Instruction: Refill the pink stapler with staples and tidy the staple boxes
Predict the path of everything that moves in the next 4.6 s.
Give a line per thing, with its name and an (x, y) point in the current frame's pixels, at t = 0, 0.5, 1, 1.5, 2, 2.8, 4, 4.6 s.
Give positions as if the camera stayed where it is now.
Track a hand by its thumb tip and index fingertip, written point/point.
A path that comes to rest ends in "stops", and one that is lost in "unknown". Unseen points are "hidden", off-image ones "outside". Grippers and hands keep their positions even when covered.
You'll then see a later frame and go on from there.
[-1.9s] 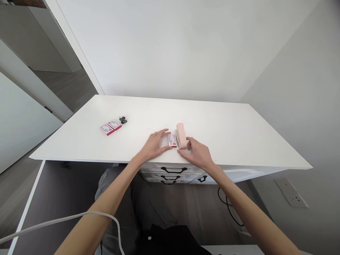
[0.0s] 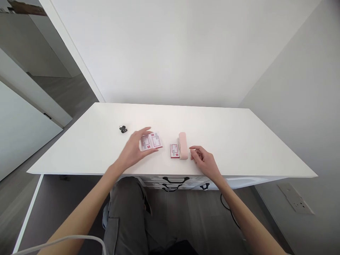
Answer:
red and white staple box: (155, 140) (174, 148) stops
red and white staple box: (146, 142) (166, 149) (173, 144) stops
black binder clips: (123, 129) (123, 129) (123, 129) (123, 129) (123, 129) (133, 129) (174, 139) (175, 137)
left hand: (157, 149)/(151, 130) (176, 158)/(174, 136) (182, 157)/(179, 129) (177, 158)/(172, 131) (128, 132)/(122, 124) (136, 130)/(135, 122) (172, 166)/(170, 140) (177, 158)/(175, 138)

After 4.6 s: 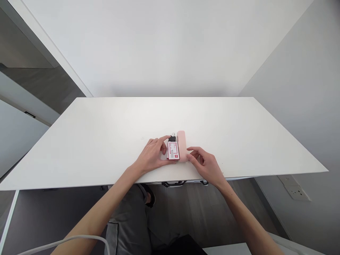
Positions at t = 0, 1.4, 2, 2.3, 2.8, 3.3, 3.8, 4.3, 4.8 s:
pink stapler: (182, 146) (182, 146) (185, 149) (197, 147) (230, 145) (238, 148) (244, 159) stops
red and white staple box: hidden (172, 162) (178, 157) (188, 152) (218, 148) (224, 149) stops
red and white staple box: (174, 155) (174, 155) (179, 153) (189, 149) (220, 145) (225, 146) (226, 147) stops
red and white staple box: (173, 150) (171, 152) (177, 148) (189, 146) (221, 143) (227, 145) (229, 155) stops
black binder clips: (172, 138) (169, 141) (175, 137) (185, 134) (212, 130) (217, 131) (218, 132) (219, 134) (220, 136)
left hand: (176, 162)/(172, 138) (110, 141)/(107, 134) stops
right hand: (188, 155)/(186, 152) (130, 171)/(130, 154) (147, 140)/(159, 128) (160, 136)/(170, 125) (189, 131)/(197, 123) (195, 133)/(202, 123) (203, 124)/(199, 117) (215, 131)/(214, 132) (214, 132)/(214, 130)

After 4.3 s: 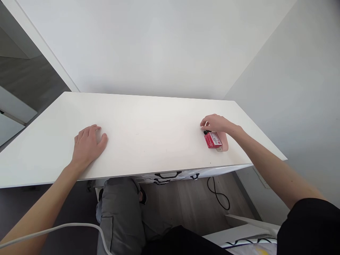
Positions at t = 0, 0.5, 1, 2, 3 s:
pink stapler: (224, 141) (224, 141) (222, 135) (220, 126) (222, 129)
red and white staple box: (211, 145) (211, 145) (212, 146) (213, 139) (212, 138)
red and white staple box: (214, 142) (214, 142) (213, 144) (214, 136) (214, 135)
red and white staple box: (215, 139) (215, 139) (214, 140) (216, 133) (216, 132)
right hand: (203, 129)/(202, 129) (203, 129)/(203, 128) (207, 146)/(222, 127) (209, 139)/(221, 123) (184, 132)/(187, 125)

